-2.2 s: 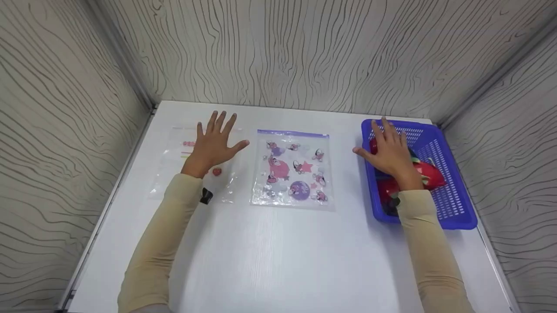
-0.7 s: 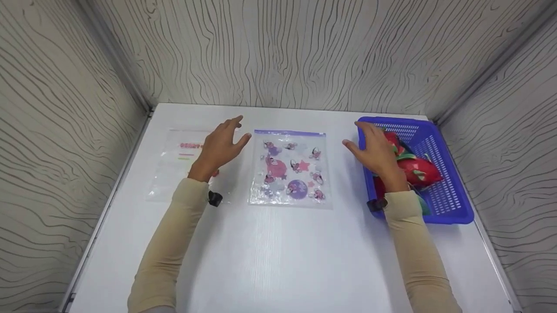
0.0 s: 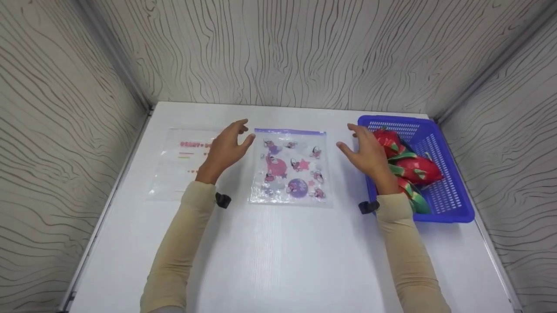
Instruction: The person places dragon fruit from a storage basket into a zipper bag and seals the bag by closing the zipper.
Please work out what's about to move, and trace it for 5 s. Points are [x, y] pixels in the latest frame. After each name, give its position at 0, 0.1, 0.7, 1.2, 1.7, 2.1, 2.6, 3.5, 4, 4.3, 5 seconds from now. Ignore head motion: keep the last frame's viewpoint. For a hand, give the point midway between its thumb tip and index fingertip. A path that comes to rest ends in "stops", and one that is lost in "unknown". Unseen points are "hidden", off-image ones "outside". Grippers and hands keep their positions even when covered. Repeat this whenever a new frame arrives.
left hand: [258, 136] [258, 137] [261, 142] [263, 148] [264, 155] [262, 160] [263, 165] [260, 168] stops
right hand: [350, 143] [348, 144] [342, 150] [338, 154] [335, 158] [332, 162] [333, 168] [334, 172] stops

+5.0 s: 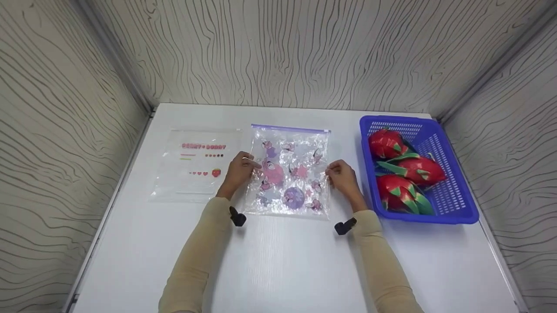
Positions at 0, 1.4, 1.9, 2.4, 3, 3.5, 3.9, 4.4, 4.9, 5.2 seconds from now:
clear cartoon-print zipper bag with purple zipper: [288, 172] [290, 163] [291, 163] [295, 160] [297, 159] [294, 160] [293, 158] [295, 156] stops
left hand: [261, 170] [264, 150] [267, 149] [269, 146] [268, 144] [268, 139] [267, 133] [267, 129] [276, 130] [290, 131]
right hand: [334, 176] [338, 166] [339, 159] [344, 148] [344, 144] [338, 147] stops

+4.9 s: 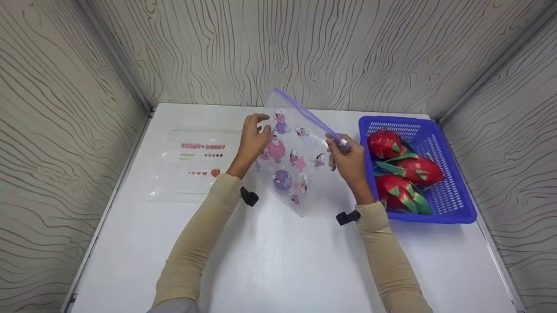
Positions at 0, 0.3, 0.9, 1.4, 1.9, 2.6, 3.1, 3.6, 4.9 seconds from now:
clear cartoon-print zipper bag with purple zipper: [295, 153] [295, 153] [289, 153] [287, 155] [283, 157] [283, 157] [291, 155] [298, 154] [300, 146]
left hand: [276, 129] [289, 131] [299, 127] [300, 130] [300, 133] [299, 133] [310, 133] [319, 137] [302, 138]
right hand: [333, 147] [333, 148] [325, 154] [321, 157] [318, 160] [318, 162] [319, 146] [317, 138] [328, 146]

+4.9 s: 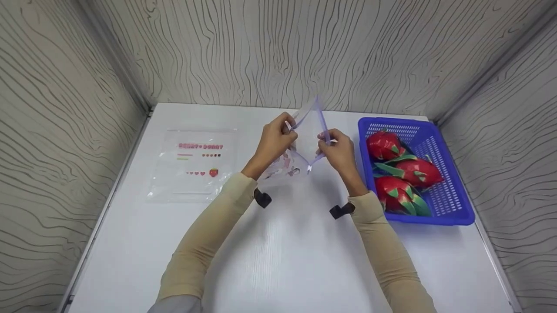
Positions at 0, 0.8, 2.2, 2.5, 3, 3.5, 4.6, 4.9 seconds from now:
clear cartoon-print zipper bag with purple zipper: [298, 146] [295, 146] [288, 142] [290, 144] [291, 145] [290, 145] [286, 147] [286, 147]
left hand: [301, 138] [292, 135] [279, 130] [284, 132] stops
right hand: [327, 147] [326, 149] [334, 153] [331, 150] [328, 147] [340, 139] [370, 132] [376, 132]

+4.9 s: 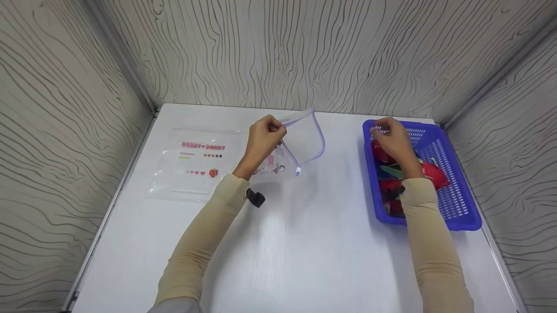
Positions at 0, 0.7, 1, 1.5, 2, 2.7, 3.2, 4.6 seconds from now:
right hand: [381, 134] [392, 138] [394, 142] [398, 147] [398, 153] stops

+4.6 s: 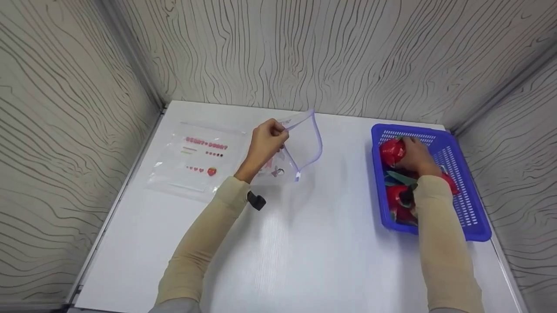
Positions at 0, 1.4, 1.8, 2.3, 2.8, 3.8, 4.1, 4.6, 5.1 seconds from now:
red dragon fruit with green leaves: [395, 152] [398, 142] [398, 140] [396, 134] [393, 131] [381, 129] [380, 128] [376, 128] [367, 127]
right hand: [404, 159] [409, 151] [409, 150] [405, 144] [402, 140] [391, 138] [389, 137] [385, 136] [376, 137]

